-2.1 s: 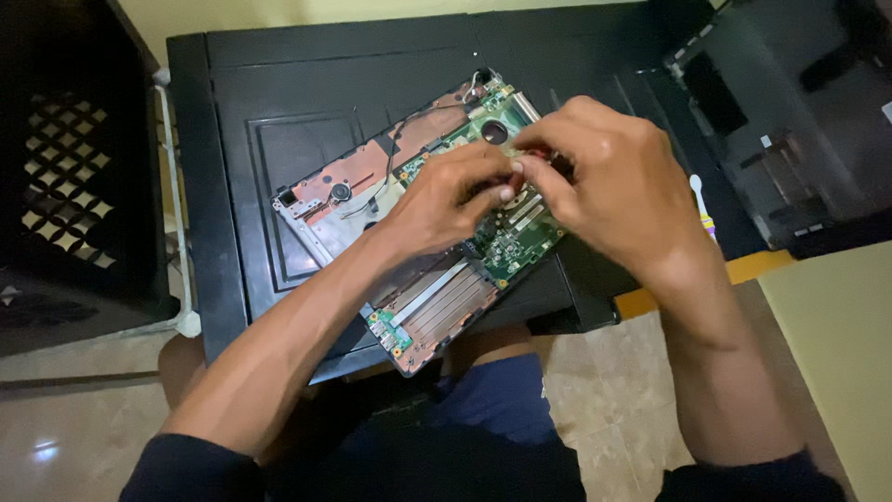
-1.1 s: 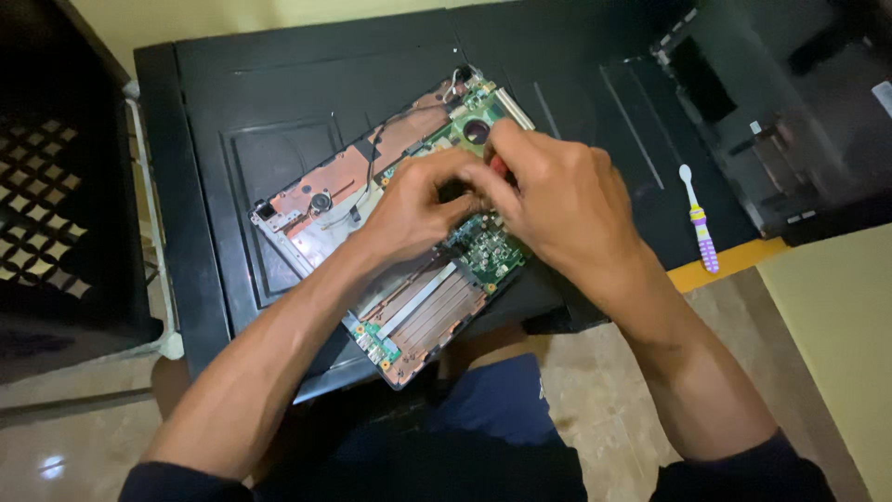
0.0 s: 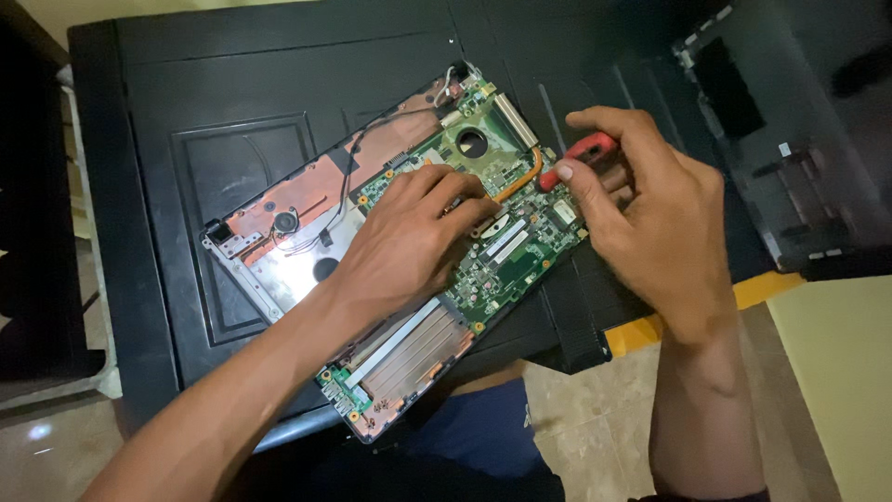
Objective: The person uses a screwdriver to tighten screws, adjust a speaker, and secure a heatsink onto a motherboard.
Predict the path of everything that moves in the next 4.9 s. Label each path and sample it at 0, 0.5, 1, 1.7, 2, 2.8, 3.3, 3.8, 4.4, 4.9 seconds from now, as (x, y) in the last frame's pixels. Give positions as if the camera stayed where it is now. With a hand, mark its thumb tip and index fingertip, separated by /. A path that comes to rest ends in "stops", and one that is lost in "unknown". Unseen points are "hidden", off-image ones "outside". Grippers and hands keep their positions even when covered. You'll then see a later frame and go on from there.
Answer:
red-handled screwdriver: (564, 167) (559, 174) (552, 185) (538, 194) (515, 183) (545, 173) (552, 182) (549, 177) (561, 169) (570, 160)
left hand: (467, 230)/(492, 208) (487, 230)/(494, 211) (490, 228)/(492, 210) (493, 227)/(494, 211) (492, 225)/(489, 209) (492, 227)/(493, 210) (495, 230)/(494, 210) (543, 211)/(527, 180) (545, 204)/(540, 170) (553, 186)/(554, 170)
right hand: (562, 166)/(572, 127) (547, 171)/(560, 138) (550, 176)/(559, 136) (539, 162)/(532, 136) (505, 161)/(495, 115) (535, 135)/(544, 121) (561, 130)/(593, 156) (526, 112)/(614, 174) (537, 152)/(584, 166) (561, 148)/(586, 127)

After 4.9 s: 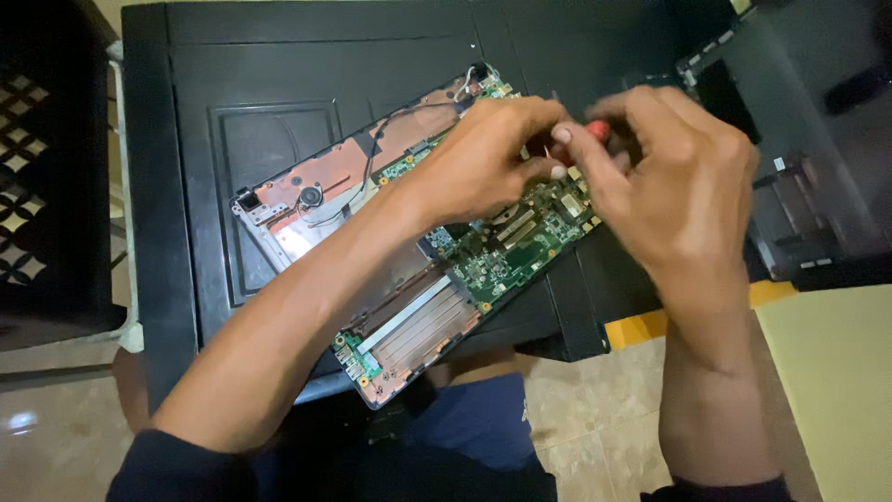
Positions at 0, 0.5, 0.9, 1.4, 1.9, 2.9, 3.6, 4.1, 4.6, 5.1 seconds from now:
red-handled screwdriver: (580, 141) (579, 141) (580, 160) (558, 174) (559, 170) (560, 138) (556, 143) (560, 149) (554, 144) (543, 145)
left hand: (562, 169)/(564, 152) (563, 168)/(575, 146) (532, 198)/(537, 167) (516, 210)/(493, 169) (509, 200)/(488, 175) (496, 195)/(491, 145) (536, 191)/(519, 168) (537, 184)/(535, 168) (522, 174)/(528, 172) (515, 184)/(524, 166)
right hand: (572, 129)/(595, 110) (576, 145)/(595, 113) (572, 142)/(606, 139) (571, 173)/(565, 159) (568, 167)/(565, 147) (558, 124)/(551, 80) (525, 129)/(581, 147) (541, 131)/(584, 144) (524, 142)/(586, 146) (514, 149)/(563, 104)

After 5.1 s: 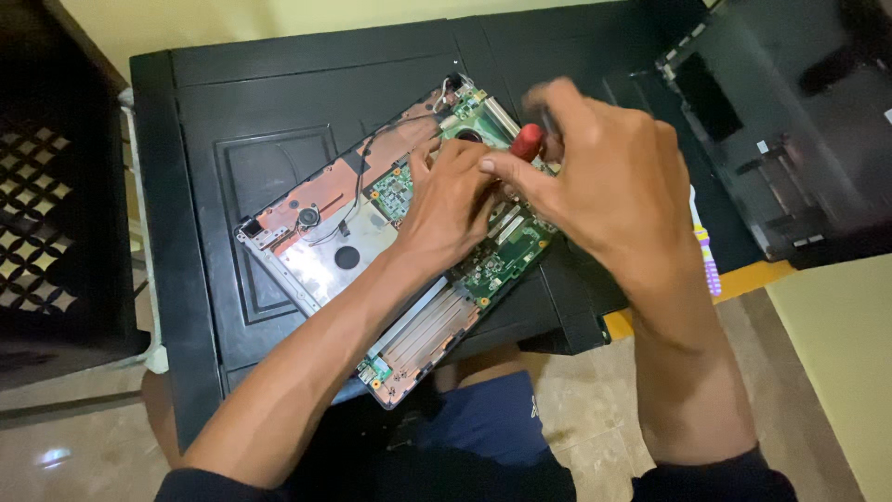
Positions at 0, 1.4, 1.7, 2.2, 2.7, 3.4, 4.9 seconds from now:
red-handled screwdriver: (521, 149) (514, 154) (516, 150) (512, 160) (514, 143) (492, 139) (457, 127)
left hand: (503, 188)/(509, 170) (513, 185)/(508, 161) (503, 182)/(502, 165) (507, 181)/(515, 161) (448, 175)/(456, 172) (440, 178)/(455, 176) (421, 162)/(434, 151)
right hand: (495, 155)/(536, 110) (510, 161)/(498, 126) (500, 170)/(496, 113) (512, 171)/(495, 106) (508, 136)/(509, 90) (489, 136)/(486, 90) (447, 112)/(432, 71)

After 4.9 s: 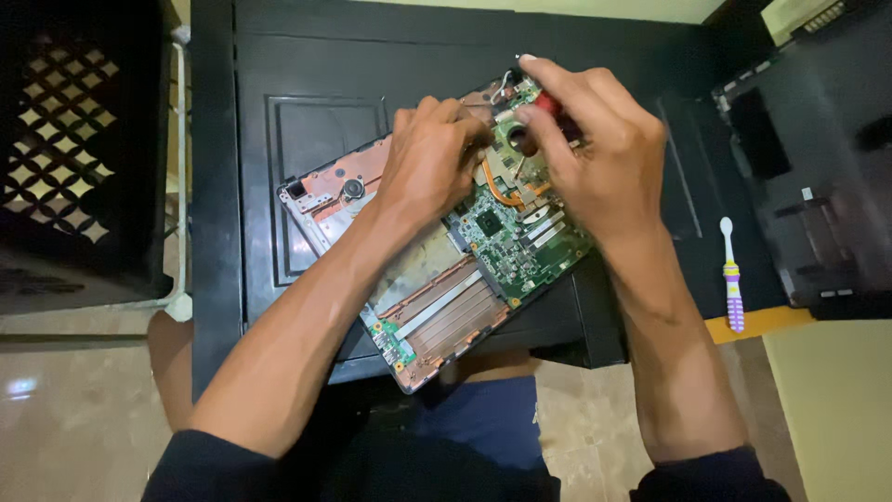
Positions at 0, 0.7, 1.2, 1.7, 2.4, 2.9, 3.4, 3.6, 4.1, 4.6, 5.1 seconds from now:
red-handled screwdriver: (538, 121) (523, 133) (519, 122) (540, 127) (589, 121) (550, 127) (568, 78) (577, 89) (586, 95) stops
left hand: (474, 151)/(489, 142) (486, 172)/(491, 136) (476, 167)/(492, 144) (487, 166)/(496, 149) (480, 164)/(488, 138) (480, 161)/(489, 139) (473, 157)/(489, 124) (476, 156)/(487, 127) (482, 168)/(492, 133) (482, 179)/(498, 132) (483, 175)/(499, 136)
right hand: (529, 104)/(527, 59) (526, 116)/(524, 73) (516, 124)/(501, 66) (539, 118)/(524, 66) (581, 107)/(617, 36) (538, 110)/(549, 60) (562, 62)/(573, 6) (576, 72)/(584, 32) (588, 79)/(603, 35) (585, 79)/(592, 42) (590, 81)/(602, 39)

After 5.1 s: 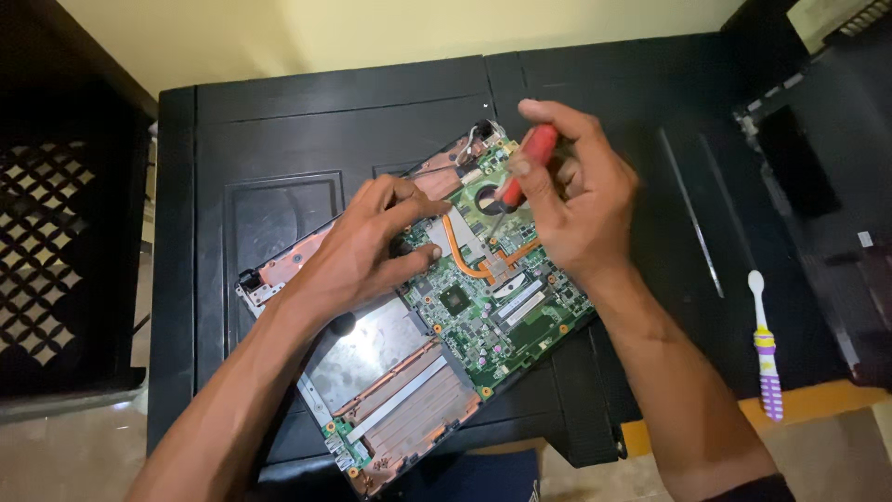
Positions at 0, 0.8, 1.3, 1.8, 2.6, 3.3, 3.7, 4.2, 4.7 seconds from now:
red-handled screwdriver: (521, 176) (491, 202) (493, 212) (490, 202) (497, 209) (503, 210) (496, 230) (507, 225) (633, 169)
left hand: (434, 255)/(448, 212) (434, 251)/(445, 213) (432, 253)/(445, 215) (430, 254)/(442, 214) (427, 257)/(437, 214) (420, 250)/(428, 219) (397, 264)/(382, 256) (401, 235)/(392, 222) (418, 219)/(431, 223)
right hand: (525, 156)/(534, 109) (488, 197)/(479, 157) (481, 210)/(469, 185) (480, 198)/(466, 156) (482, 201)/(481, 159) (496, 196)/(502, 160) (497, 209)/(490, 191) (497, 227)/(507, 229) (648, 173)/(636, 183)

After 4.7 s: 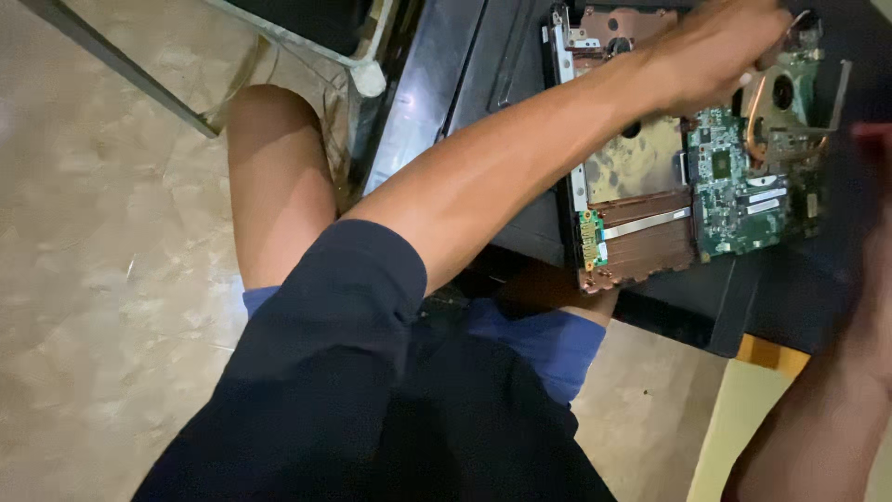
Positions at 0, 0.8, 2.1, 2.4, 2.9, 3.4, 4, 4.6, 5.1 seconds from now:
red-handled screwdriver: (867, 132) (889, 136) (874, 82) outside outside outside outside (889, 98) outside
left hand: (731, 55)/(758, 64) (727, 85)/(752, 86) (848, 126)/(856, 112) (877, 119)/(883, 116) (890, 134)/outside (872, 131)/(866, 114) (876, 129)/(886, 122) (881, 129)/(865, 120) (871, 129)/(879, 117)
right hand: (888, 141)/(848, 147) outside outside outside outside outside outside outside outside

